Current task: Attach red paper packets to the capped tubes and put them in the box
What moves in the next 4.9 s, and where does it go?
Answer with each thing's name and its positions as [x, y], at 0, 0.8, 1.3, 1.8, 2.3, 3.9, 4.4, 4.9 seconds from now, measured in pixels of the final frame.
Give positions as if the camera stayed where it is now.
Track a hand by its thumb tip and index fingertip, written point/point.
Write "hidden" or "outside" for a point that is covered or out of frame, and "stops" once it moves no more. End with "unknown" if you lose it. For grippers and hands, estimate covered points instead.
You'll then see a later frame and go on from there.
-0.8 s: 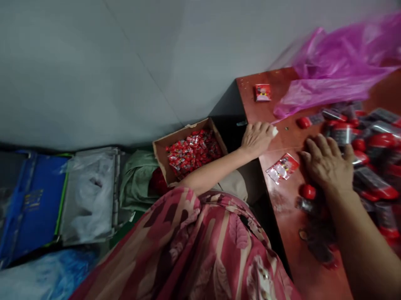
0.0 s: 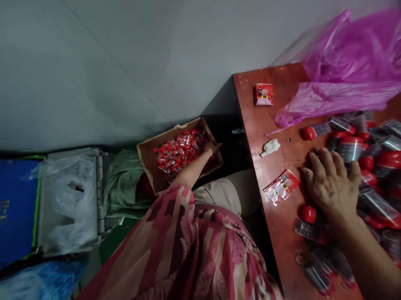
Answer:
open cardboard box: [180, 154] [188, 155] [190, 159] [190, 159] [190, 159] hidden [194, 162] [194, 162]
red paper packet: hidden hidden hidden [301, 187] [314, 210] [294, 211] [292, 199] [292, 208]
left hand: [222, 145]/[216, 144] [234, 159]/[231, 156] [279, 194]/[285, 181] [292, 192]/[299, 186] [319, 218]/[303, 213] unknown
right hand: [305, 170]/[311, 152] [302, 167]/[309, 150] [315, 174]/[319, 156] [323, 217]/[322, 201] [332, 221]/[324, 202] [312, 211]/[312, 200] [309, 200]/[304, 190] [316, 205]/[304, 194]

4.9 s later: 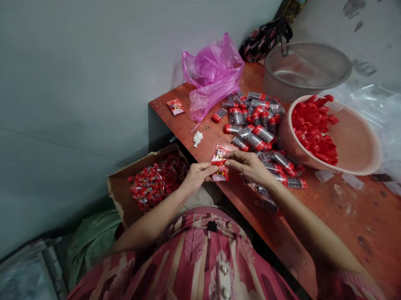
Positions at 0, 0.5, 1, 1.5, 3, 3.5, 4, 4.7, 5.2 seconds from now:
red paper packet: [219, 171] [217, 165] [215, 160] [227, 167] [220, 157] [213, 169] hidden hidden hidden
red paper packet: hidden hidden hidden hidden hidden hidden hidden [231, 164] [227, 171]
clear tube with red cap: hidden hidden [238, 177] [231, 180] [227, 173] [219, 179] hidden hidden hidden
left hand: [218, 167]/[219, 170] [217, 161]/[216, 165] [214, 152]/[213, 155] [222, 158]/[222, 162] [228, 165]/[226, 169] [220, 181]/[220, 182] [220, 165]/[221, 155] [231, 170]/[229, 159] [232, 169]/[227, 173]
right hand: [227, 160]/[223, 157] [259, 142]/[250, 143] [239, 182]/[238, 177] [231, 183]/[233, 180] [229, 182]/[231, 176] [217, 186]/[227, 180] [236, 176]/[235, 180] [235, 163]/[239, 155] [280, 160]/[284, 155]

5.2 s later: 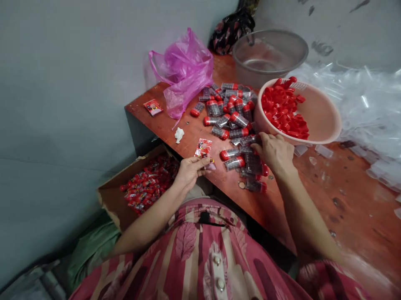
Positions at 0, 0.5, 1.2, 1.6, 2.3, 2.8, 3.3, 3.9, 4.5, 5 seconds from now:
red paper packet: [207, 160] [201, 155] [200, 154] [200, 154] [200, 145] [200, 148] [203, 147] [203, 145] [201, 146] [201, 152]
left hand: [211, 157]/[209, 162] [199, 149]/[201, 152] [200, 150]/[202, 152] [204, 151]/[205, 154] [205, 151]/[205, 152] [206, 150]/[206, 151] [208, 152]/[205, 153] [210, 153]/[208, 153] [208, 154]/[208, 155] [210, 160]/[209, 161]

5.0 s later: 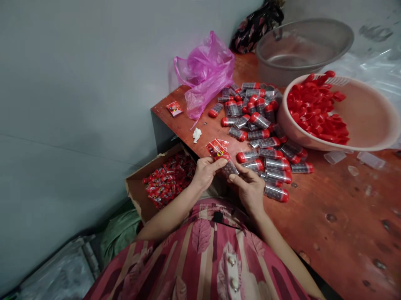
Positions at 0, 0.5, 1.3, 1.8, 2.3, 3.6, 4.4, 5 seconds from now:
left hand: [227, 160]/[225, 162] [227, 162]/[225, 164] [222, 156]/[222, 159] [226, 156]/[228, 158] [231, 156]/[229, 160] [213, 158]/[212, 152] [229, 158]/[227, 147] [227, 155]/[223, 159]
right hand: [230, 175]/[235, 165] [229, 178]/[233, 168] [230, 172]/[233, 164] [232, 172]/[234, 163] [232, 170]/[236, 162] [237, 165]/[237, 166] [235, 154]/[238, 147] [261, 145]/[276, 147]

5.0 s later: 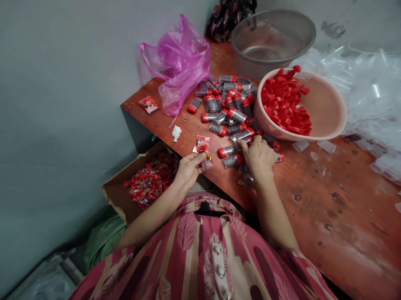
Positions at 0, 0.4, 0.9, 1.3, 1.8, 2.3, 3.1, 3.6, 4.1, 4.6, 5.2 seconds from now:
red paper packet: [205, 156] [195, 149] [199, 150] [200, 147] [207, 147] [198, 153] hidden hidden hidden hidden hidden
red paper packet: hidden hidden hidden hidden hidden hidden hidden [212, 153] [208, 157] [200, 151] [204, 149]
clear tube with red cap: hidden [240, 137] [208, 165] [209, 163] [211, 161] [206, 162] hidden hidden hidden hidden hidden
clear tube with red cap: hidden hidden hidden hidden hidden hidden hidden hidden hidden [223, 162] [212, 167]
left hand: [207, 153]/[204, 158] [192, 145]/[193, 148] [196, 146]/[198, 149] [207, 152]/[208, 155] [213, 156]/[213, 160] [206, 162]/[208, 162] [201, 148]/[202, 143] [212, 159]/[211, 153] [211, 156]/[209, 161] [197, 148]/[199, 149] [209, 155]/[211, 158]
right hand: [239, 140]/[253, 141] [234, 143]/[244, 132] [209, 166]/[216, 157] [210, 166]/[217, 160] [213, 162]/[222, 157] [209, 166]/[213, 161] [217, 160]/[218, 161] [216, 152]/[220, 143] [250, 149]/[264, 155] [222, 164]/[234, 151] [208, 170]/[219, 155]

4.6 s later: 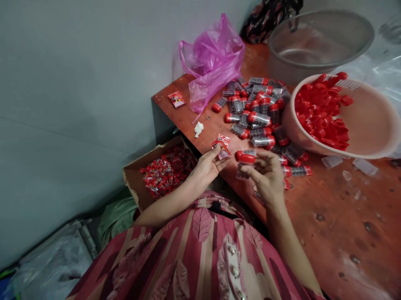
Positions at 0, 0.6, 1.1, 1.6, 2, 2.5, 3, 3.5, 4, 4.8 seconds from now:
red paper packet: [221, 149] [227, 148] [220, 156] [202, 144] [204, 140] [216, 146] [228, 158] [220, 147] [229, 144] [230, 145]
clear tube with red cap: [245, 164] [232, 167] [229, 185] [215, 170] [216, 164] [239, 158] [239, 151] [238, 164] stops
left hand: [219, 146]/[220, 148] [232, 154]/[232, 158] [231, 159]/[232, 165] [212, 145]/[215, 147] [214, 141]/[218, 145] [224, 153]/[227, 157] [230, 157]/[225, 162] [220, 146]/[220, 148] [229, 148]/[230, 151] [238, 157]/[238, 158]
right hand: [244, 166]/[258, 155] [228, 169]/[241, 157] [229, 169]/[232, 168] [220, 176]/[223, 168] [220, 175]/[219, 166] [242, 164]/[240, 160] [245, 155]/[243, 157] [243, 174]/[243, 171] [241, 170]/[240, 168] [242, 171]/[240, 169]

